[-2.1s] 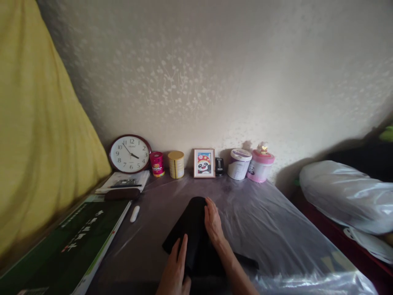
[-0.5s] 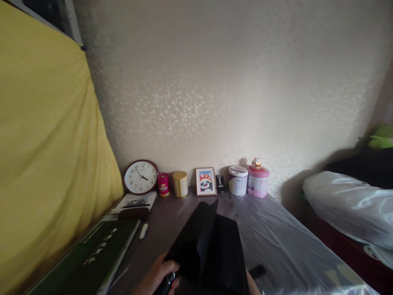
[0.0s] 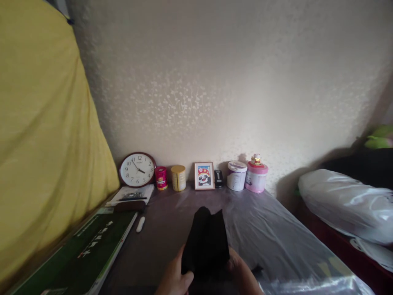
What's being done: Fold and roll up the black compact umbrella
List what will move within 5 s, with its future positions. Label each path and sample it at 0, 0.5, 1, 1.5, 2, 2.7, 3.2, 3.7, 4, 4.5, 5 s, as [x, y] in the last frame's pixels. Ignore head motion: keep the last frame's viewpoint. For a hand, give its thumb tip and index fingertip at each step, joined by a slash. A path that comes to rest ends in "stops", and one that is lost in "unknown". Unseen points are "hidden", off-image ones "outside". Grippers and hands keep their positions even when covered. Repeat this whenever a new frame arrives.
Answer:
black compact umbrella: [205, 244] [208, 250] [208, 251] [205, 252] [203, 252] [205, 253] [208, 252] [208, 252] [207, 250] [206, 252] [201, 253]
left hand: [190, 275]/[189, 243] [190, 284]/[188, 249] [191, 287]/[189, 249] [191, 290]/[194, 254] [194, 280]/[195, 253] [194, 289]/[195, 251] [195, 282]/[194, 247] [194, 290]/[193, 248] [188, 291]/[192, 247] outside/[194, 252] [188, 282]/[186, 254]

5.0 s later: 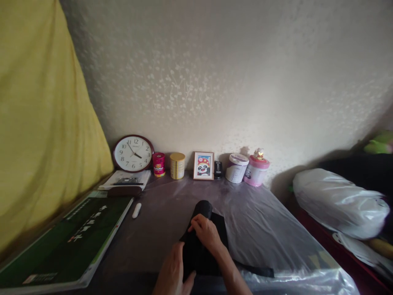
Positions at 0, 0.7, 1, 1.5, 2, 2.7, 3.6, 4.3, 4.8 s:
left hand: [186, 267]/[185, 242] [191, 264]/[197, 240] [189, 269]/[197, 239] [188, 279]/[192, 238] [188, 278]/[192, 237] [186, 280]/[191, 236] [181, 273]/[183, 245] [184, 268]/[188, 236] [183, 269]/[187, 235]
right hand: [194, 221]/[191, 226] [192, 227]/[187, 230] [194, 226]/[189, 228] [199, 205]/[194, 207] [228, 223]/[228, 221] [215, 224]/[214, 219] [190, 221]/[188, 226] [188, 224]/[184, 227] [190, 215]/[186, 222]

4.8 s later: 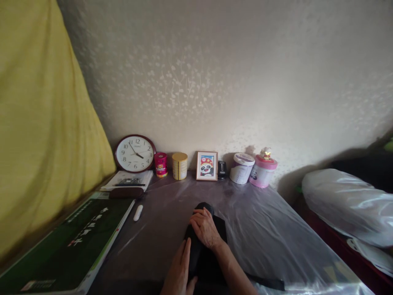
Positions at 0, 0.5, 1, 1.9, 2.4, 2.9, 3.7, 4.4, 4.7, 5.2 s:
black compact umbrella: [201, 244] [203, 242] [203, 242] [200, 239] [199, 236] [197, 235] [198, 241] [199, 239] [198, 237] [193, 238]
left hand: [185, 277]/[189, 240] [186, 279]/[189, 240] [188, 278]/[188, 239] [186, 273]/[185, 237] [188, 272]/[177, 232] [185, 272]/[185, 238] [186, 274]/[184, 241] [186, 271]/[183, 243] stops
right hand: [193, 219]/[188, 226] [223, 214]/[221, 210] [219, 234]/[220, 227] [190, 230]/[190, 226] [186, 244]/[180, 248] [188, 240]/[183, 246] [200, 205]/[196, 202] [214, 230]/[215, 224] [209, 229]/[209, 223] [191, 223]/[189, 220]

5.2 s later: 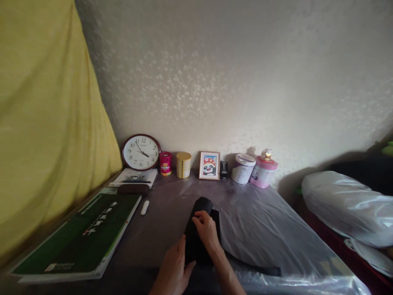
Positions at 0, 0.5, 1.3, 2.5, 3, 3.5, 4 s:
right hand: [195, 217]/[194, 215] [188, 226]/[183, 223] [190, 220]/[183, 220] [211, 224]/[213, 216] [193, 231]/[193, 224] [190, 237]/[186, 238] [204, 224]/[203, 220]

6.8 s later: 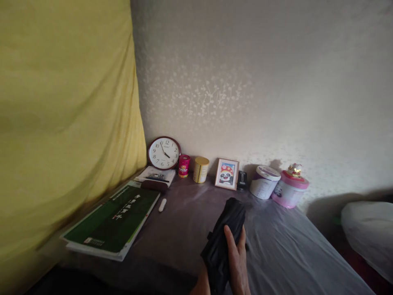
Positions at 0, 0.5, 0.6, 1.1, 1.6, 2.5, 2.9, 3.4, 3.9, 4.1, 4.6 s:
black compact umbrella: [222, 244] [222, 248] [222, 248] [222, 249] [219, 251] [217, 252] [216, 252] [214, 248] [212, 246] stops
right hand: [228, 227]/[239, 220] [226, 227]/[237, 220] [226, 228]/[238, 221] [225, 229]/[237, 223] [222, 231]/[234, 223] [221, 230]/[226, 227] [222, 232]/[223, 228] [220, 234]/[220, 228] [218, 240]/[217, 229] [219, 243]/[218, 240] [214, 239]/[214, 241]

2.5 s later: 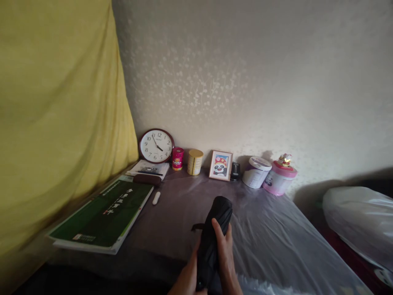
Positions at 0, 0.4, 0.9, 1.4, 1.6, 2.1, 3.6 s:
left hand: [203, 292]/[203, 236] [200, 293]/[201, 235] [202, 261]/[193, 228] [195, 262]/[201, 230] [195, 261]/[203, 231] [193, 261]/[204, 237] [179, 273]/[195, 237]
right hand: [214, 219]/[219, 215] [216, 220]/[217, 217] [213, 222]/[214, 217] [212, 228]/[211, 218] [213, 231]/[212, 228] [208, 228]/[208, 229] [228, 234]/[223, 230]

